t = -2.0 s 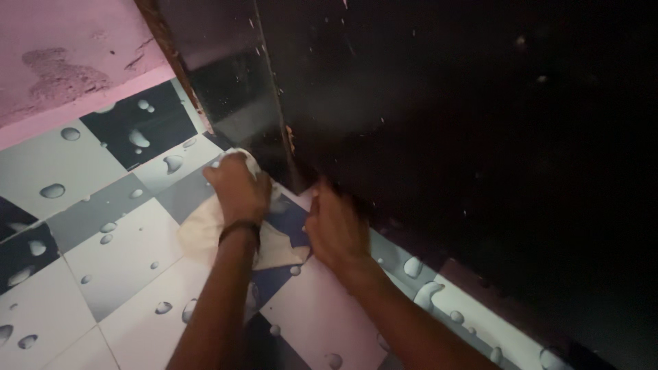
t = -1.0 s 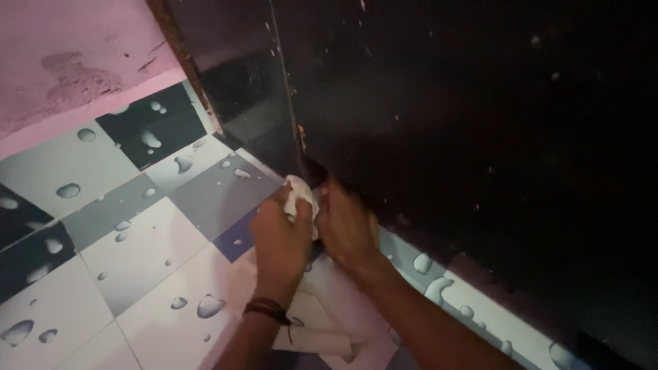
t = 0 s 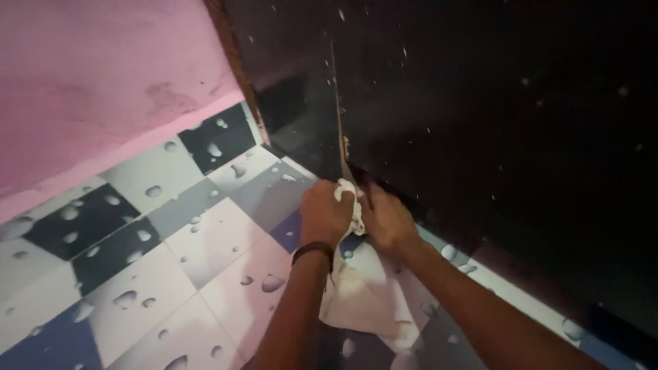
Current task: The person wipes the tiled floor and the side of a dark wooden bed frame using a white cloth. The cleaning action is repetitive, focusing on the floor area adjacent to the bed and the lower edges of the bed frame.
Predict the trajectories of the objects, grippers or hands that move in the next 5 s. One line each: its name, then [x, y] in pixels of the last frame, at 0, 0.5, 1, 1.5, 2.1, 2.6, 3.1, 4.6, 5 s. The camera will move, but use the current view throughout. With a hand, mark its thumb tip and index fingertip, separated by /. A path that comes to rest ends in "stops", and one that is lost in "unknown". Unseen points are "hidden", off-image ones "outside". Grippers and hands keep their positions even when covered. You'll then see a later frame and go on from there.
white cloth: [355, 272] [316, 157] hidden hidden hidden hidden hidden [270, 194] [350, 245]
left hand: [348, 190]/[337, 190] [306, 67]/[296, 95] unknown
right hand: [363, 194]/[369, 191] [339, 108]/[322, 147] unknown

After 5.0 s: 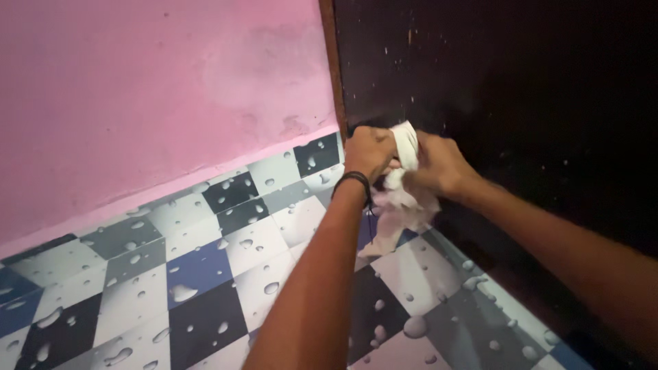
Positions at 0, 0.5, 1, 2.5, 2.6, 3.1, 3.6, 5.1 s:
white cloth: [402, 190] [426, 248] [422, 220] hidden hidden [428, 198] [403, 199] [399, 212]
left hand: [390, 141]/[396, 141] [384, 217]/[374, 199] [385, 230]/[379, 209] [384, 217]/[372, 196] [384, 215]/[373, 195] [385, 215]/[373, 195] [387, 217]/[375, 195] [374, 217]/[356, 198]
right hand: [404, 176]/[403, 145] [422, 223]/[410, 208] [424, 233]/[433, 215] [432, 209]/[424, 192] [443, 208]/[435, 191] [418, 217]/[406, 199] [413, 214]/[406, 191] [403, 211]/[396, 197]

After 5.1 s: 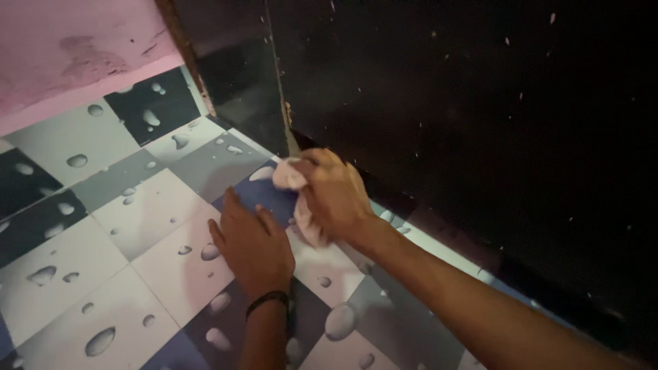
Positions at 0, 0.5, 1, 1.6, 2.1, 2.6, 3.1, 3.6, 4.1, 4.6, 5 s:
white cloth: [298, 192] [233, 177] [242, 161] [195, 200] [171, 246] [170, 207] [229, 144] [158, 173] [180, 152] [197, 136] [106, 227]
left hand: [262, 208]/[229, 184] [211, 162]/[217, 159] [141, 219]/[121, 194] [132, 229]/[102, 206] [107, 219]/[85, 210] [100, 219]/[80, 210] [94, 215]/[65, 212] [83, 215]/[57, 213] [55, 225]/[34, 215] [39, 234]/[17, 223] [27, 243]/[4, 232]
right hand: [303, 190]/[290, 171] [216, 154]/[210, 131] [245, 176]/[240, 169] [204, 206]/[189, 191] [172, 262]/[151, 248] [178, 222]/[168, 208] [226, 165]/[226, 151] [171, 206]/[162, 179] [107, 234]/[91, 220] [195, 160]/[194, 138] [92, 244]/[78, 232]

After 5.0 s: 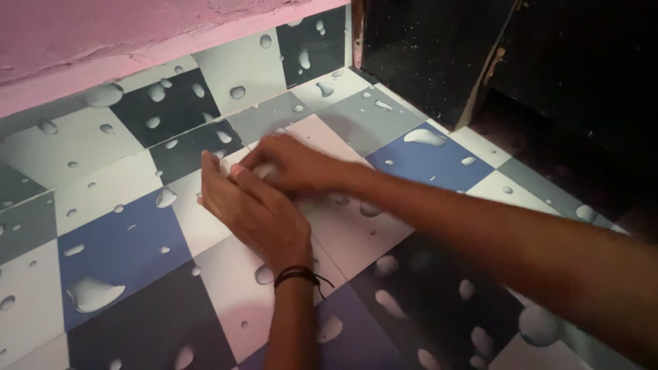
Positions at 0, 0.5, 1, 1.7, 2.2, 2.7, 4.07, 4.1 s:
white cloth: [264, 171] [320, 145] [442, 161] [336, 164] [133, 303] [76, 270] [75, 204] [50, 220]
left hand: [233, 168]/[207, 154] [242, 167]/[218, 153] [281, 187]/[265, 171] [72, 265]/[53, 259] outside outside outside outside
right hand: [253, 185]/[240, 170] [332, 169]/[315, 142] [436, 171]/[437, 146] [338, 179]/[330, 152] [169, 309]/[132, 296] [131, 272]/[58, 274] [95, 237]/[73, 209] [72, 257]/[42, 225]

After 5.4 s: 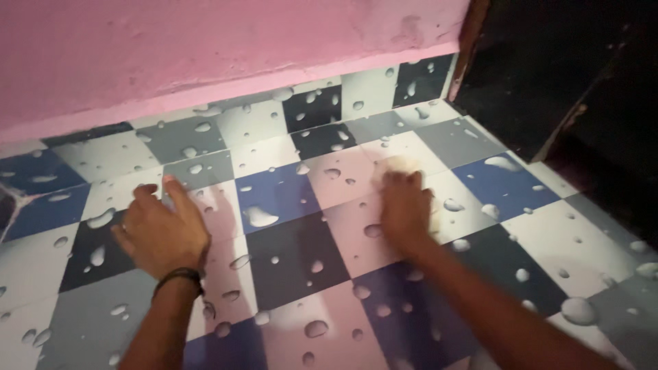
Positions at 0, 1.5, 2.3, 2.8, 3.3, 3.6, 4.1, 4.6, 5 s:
white cloth: [406, 180] outside hidden hidden hidden hidden hidden hidden outside
left hand: [171, 180]/[152, 189] outside unknown
right hand: [376, 212]/[383, 184] outside unknown

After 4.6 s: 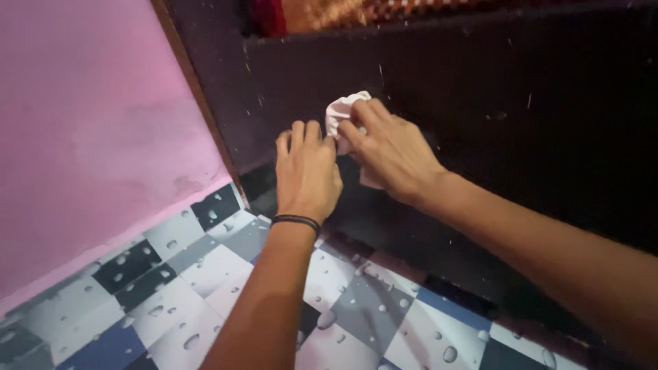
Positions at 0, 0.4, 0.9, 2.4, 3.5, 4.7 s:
white cloth: [347, 123] [364, 216] [347, 257] [378, 261] [269, 321] [271, 298]
left hand: [331, 162]/[331, 141] [353, 208]/[344, 186] [336, 221]/[330, 219] [302, 297]/[293, 281] [241, 310]/[235, 306] [233, 303]/[222, 306]
right hand: [356, 155]/[346, 129] [360, 192]/[357, 182] [376, 219]/[383, 219] [388, 282]/[390, 257] [306, 337]/[292, 330] [302, 344]/[274, 321]

